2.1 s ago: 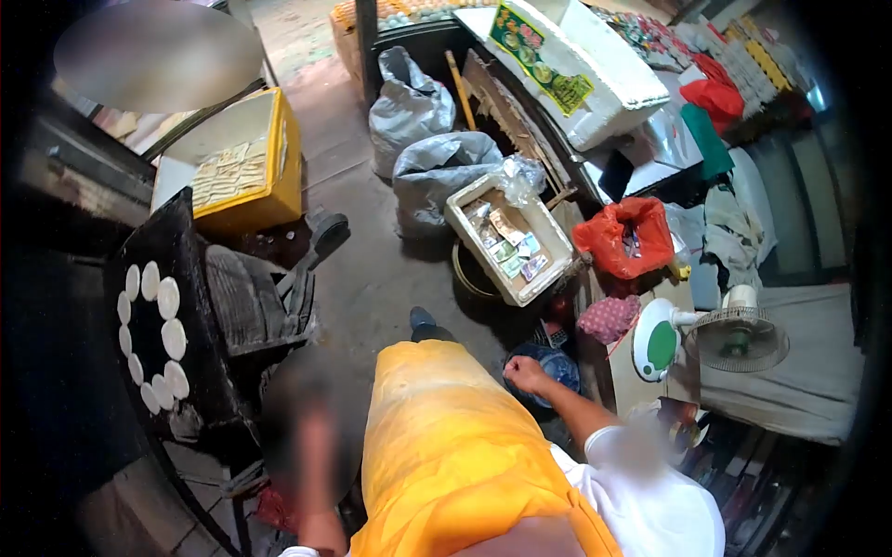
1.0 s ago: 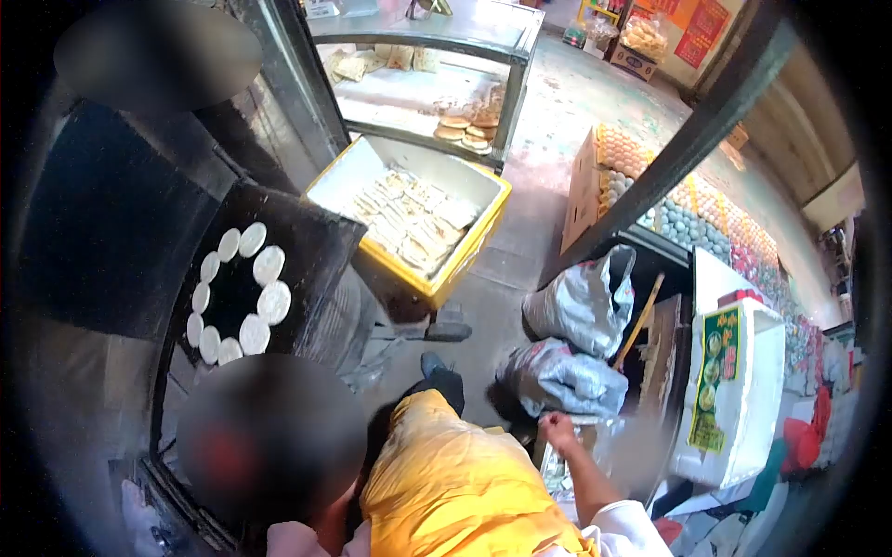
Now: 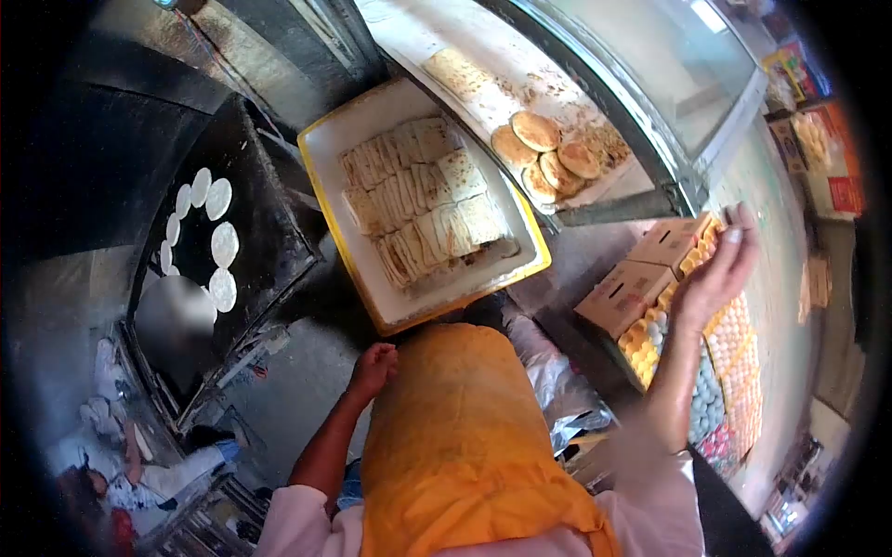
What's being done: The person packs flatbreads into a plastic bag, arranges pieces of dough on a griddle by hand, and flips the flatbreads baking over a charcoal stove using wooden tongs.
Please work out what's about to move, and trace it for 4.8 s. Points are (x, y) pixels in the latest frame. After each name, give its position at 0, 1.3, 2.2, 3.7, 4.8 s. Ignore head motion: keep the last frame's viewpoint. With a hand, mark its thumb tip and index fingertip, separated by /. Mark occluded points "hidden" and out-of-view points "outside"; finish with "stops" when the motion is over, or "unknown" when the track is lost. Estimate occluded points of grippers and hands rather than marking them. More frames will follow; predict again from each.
square flatbread: (364, 212) (364, 212) (364, 212) (366, 209) (475, 235)
left hand: (392, 351)/(394, 350) (389, 259)/(378, 260) (382, 231)/(362, 227) (382, 222)/(368, 219) (465, 242)/(471, 234)
right hand: (730, 229)/(733, 210) (633, 133)/(639, 88) (636, 131)/(633, 77) (629, 121)/(630, 76) (645, 131)/(643, 59)

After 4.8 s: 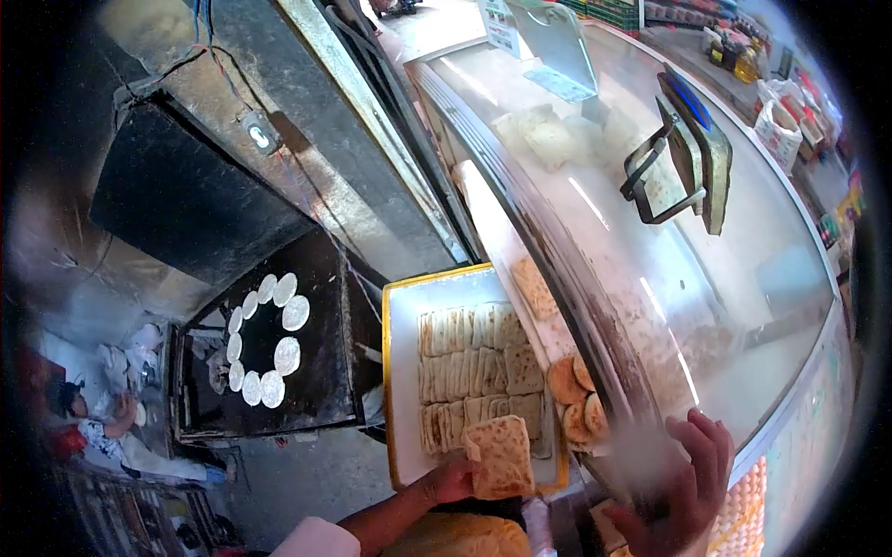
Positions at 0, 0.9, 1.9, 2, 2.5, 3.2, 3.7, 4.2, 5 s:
square flatbread: (499, 457) (476, 464) hidden hidden hidden hidden hidden hidden hidden
left hand: (485, 464)/(496, 454) (476, 455)/(478, 449) (445, 477)/(446, 474) (436, 486)/(434, 481) (426, 503)/(428, 491) (453, 501)/(444, 500) (418, 505)/(413, 499) (340, 490)/(342, 484) (279, 498)/(280, 497)
right hand: (626, 499)/(663, 438) (621, 496)/(665, 442) (626, 504)/(677, 441) (621, 508)/(678, 450) (631, 511)/(690, 449) (619, 526)/(680, 448) (617, 518)/(689, 448) (449, 546)/(472, 535) outside

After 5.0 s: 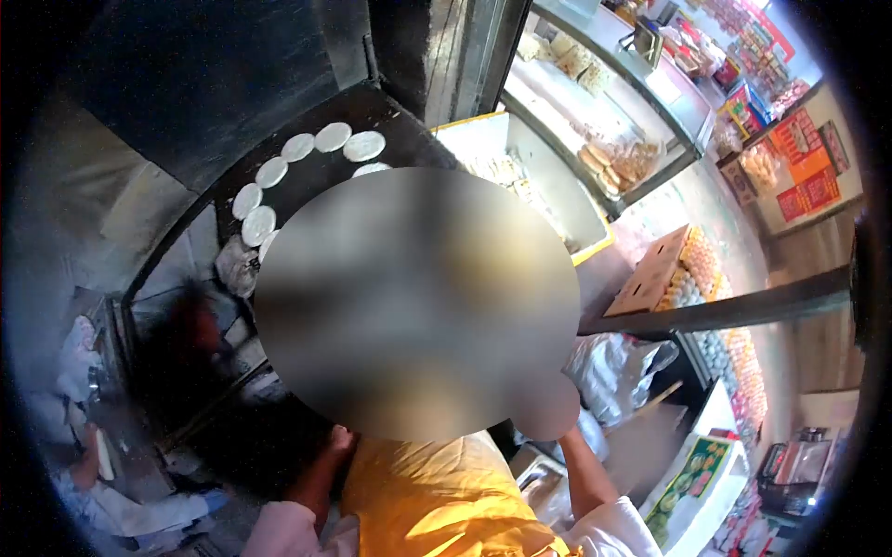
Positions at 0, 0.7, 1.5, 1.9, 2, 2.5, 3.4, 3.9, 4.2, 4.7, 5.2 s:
wooden tongs: hidden (164, 444) (165, 440) (319, 544) (336, 547) (305, 451) (261, 197) (283, 374) (268, 356) (270, 371) (276, 375)
black griddle plate with dough rounds: (328, 181) (328, 181) (328, 181) (328, 181) (328, 181) (328, 181) (328, 181) (328, 181) (317, 209) (251, 258) (228, 293)
grey rag: (237, 265) (237, 265) (237, 265) (237, 265) (237, 265) (237, 265) (237, 265) (241, 269) (237, 271) (185, 317) hidden
left hand: (358, 424)/(353, 427) (208, 438)/(204, 429) (185, 457)/(182, 451) outside outside (216, 398)/(219, 388) (242, 219)/(238, 198) (232, 263)/(232, 256) (229, 267)/(228, 266) (175, 314)/(175, 312) (162, 345)/(165, 338)
right hand: (533, 404)/(533, 399) (404, 498)/(411, 493) (313, 521)/(318, 514) (332, 550)/(316, 534) (351, 546)/(334, 534) (301, 487)/(319, 474) (266, 223)/(289, 213) (267, 411)/(297, 398) (251, 398)/(282, 386) (259, 413)/(285, 402) (270, 420)/(299, 408)

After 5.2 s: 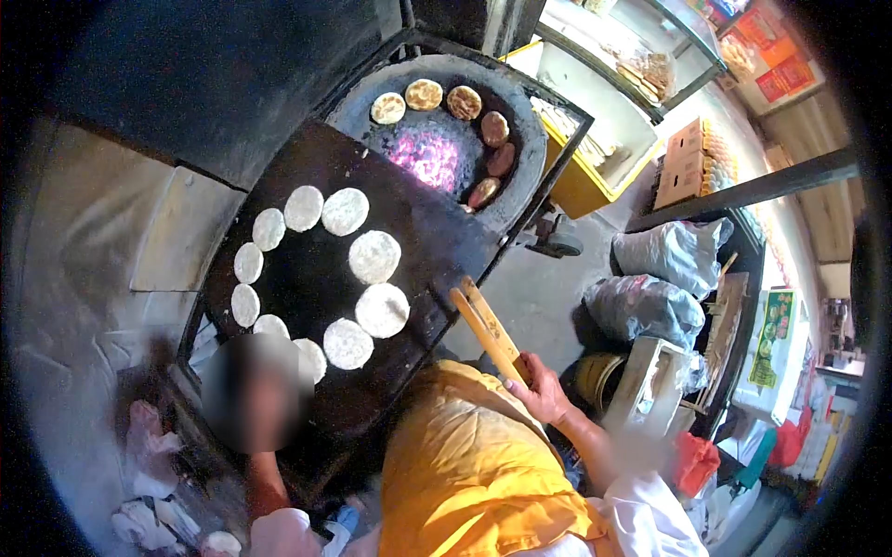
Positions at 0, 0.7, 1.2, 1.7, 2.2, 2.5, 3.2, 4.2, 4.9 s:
wooden tongs: (491, 334) (465, 315) (477, 252) (524, 219) (512, 192) (484, 200) (443, 155) (416, 80) (464, 178)
black griddle plate with dough rounds: (334, 285) (301, 327) stops
round browned flatbread: hidden (406, 215) (406, 215) (406, 215) (406, 215) (406, 215) (398, 157) (360, 131) (360, 131)
round pale golden flatbread: (387, 107) (387, 107) (387, 107) (387, 107) (387, 107) (387, 107) (387, 107) (387, 107) (421, 179)
left hand: (278, 380)/(276, 371) (245, 396)/(239, 393) (413, 420)/(412, 412) (486, 393)/(492, 396) (462, 404)/(469, 400) (459, 401)/(466, 398) (455, 403)/(459, 402) (458, 405)/(458, 403) (462, 388)/(464, 384)
right hand: (507, 383)/(520, 359) (492, 367)/(507, 330) (523, 295)/(526, 239) (576, 227)/(559, 198) (558, 196)/(544, 166) (508, 198)/(500, 185) (473, 158)/(475, 162) (435, 72)/(430, 54) (499, 180)/(500, 187)

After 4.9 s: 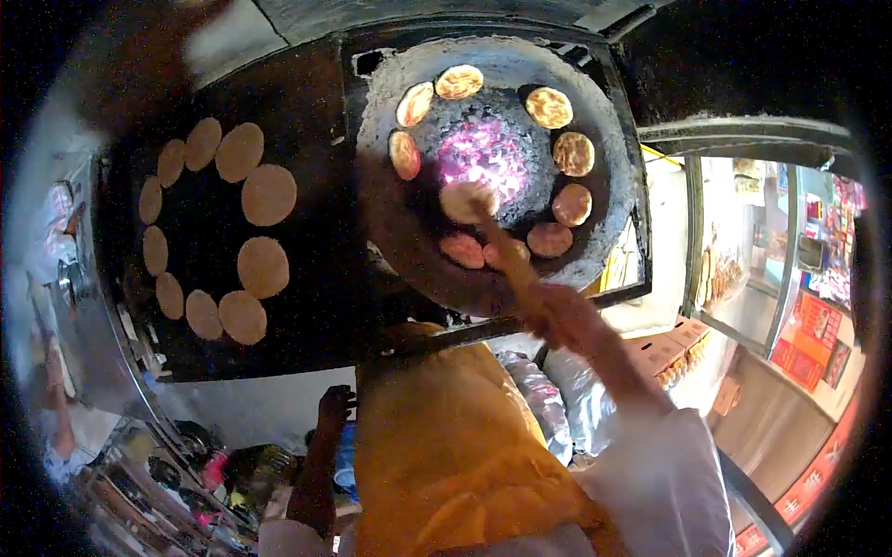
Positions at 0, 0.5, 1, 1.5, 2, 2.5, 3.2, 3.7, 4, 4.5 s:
wooden tongs: (507, 258) (473, 292) (493, 296) (519, 362) hidden hidden (506, 408) (509, 404) (475, 435) (432, 502)
black griddle plate with dough rounds: (237, 227) (237, 227) (237, 227) (237, 227) (237, 227) (240, 232) (441, 184) (502, 171) (520, 167) (520, 167)
grey rag: hidden hidden hidden hidden (141, 283) (145, 286) (283, 239) (312, 235) (330, 234) (363, 231)
round pale golden flatbread: (468, 202) (430, 221) (430, 224) (428, 222) (428, 222) (428, 222) hidden hidden hidden hidden
left hand: (344, 394)/(347, 389) (349, 409)/(352, 405) (362, 401)/(364, 398) (300, 409)/(299, 413) (131, 310)/(128, 306) (131, 279)/(140, 281) (277, 207)/(290, 209) (362, 217)/(352, 200) (453, 381)/(465, 366) (381, 392)/(388, 384)
right hand: (534, 300)/(527, 301) (492, 296)/(474, 308) (507, 340)/(513, 307) (541, 391)/(557, 360) (511, 435)/(526, 423) (484, 454)/(492, 450) (500, 437)/(495, 435) (493, 427)/(490, 427) (456, 453)/(448, 458) (417, 510)/(404, 510)

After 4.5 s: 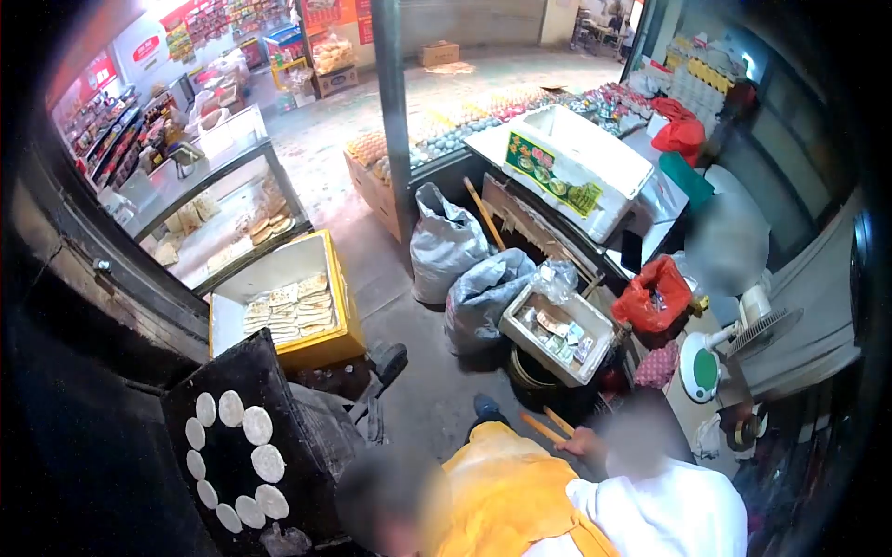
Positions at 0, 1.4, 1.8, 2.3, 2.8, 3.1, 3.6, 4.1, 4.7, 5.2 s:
wooden tongs: (549, 426) (409, 275) (284, 140) (240, 87) (228, 97) (231, 91) stops
left hand: (401, 520)/(398, 514) (364, 410)/(364, 410) (357, 395)/(362, 401) (344, 295)/(349, 305) (288, 252)/(291, 258) (243, 243)/(246, 249) (228, 260)/(230, 262) (227, 254)/(230, 259) (213, 259)/(218, 262) (198, 262)/(204, 262)
right hand: (554, 447)/(574, 446) (434, 289)/(439, 285) (297, 163)/(297, 163) (245, 101)/(243, 106) (235, 113)/(235, 105) (233, 110)/(236, 110) (238, 111)/(238, 111) stops

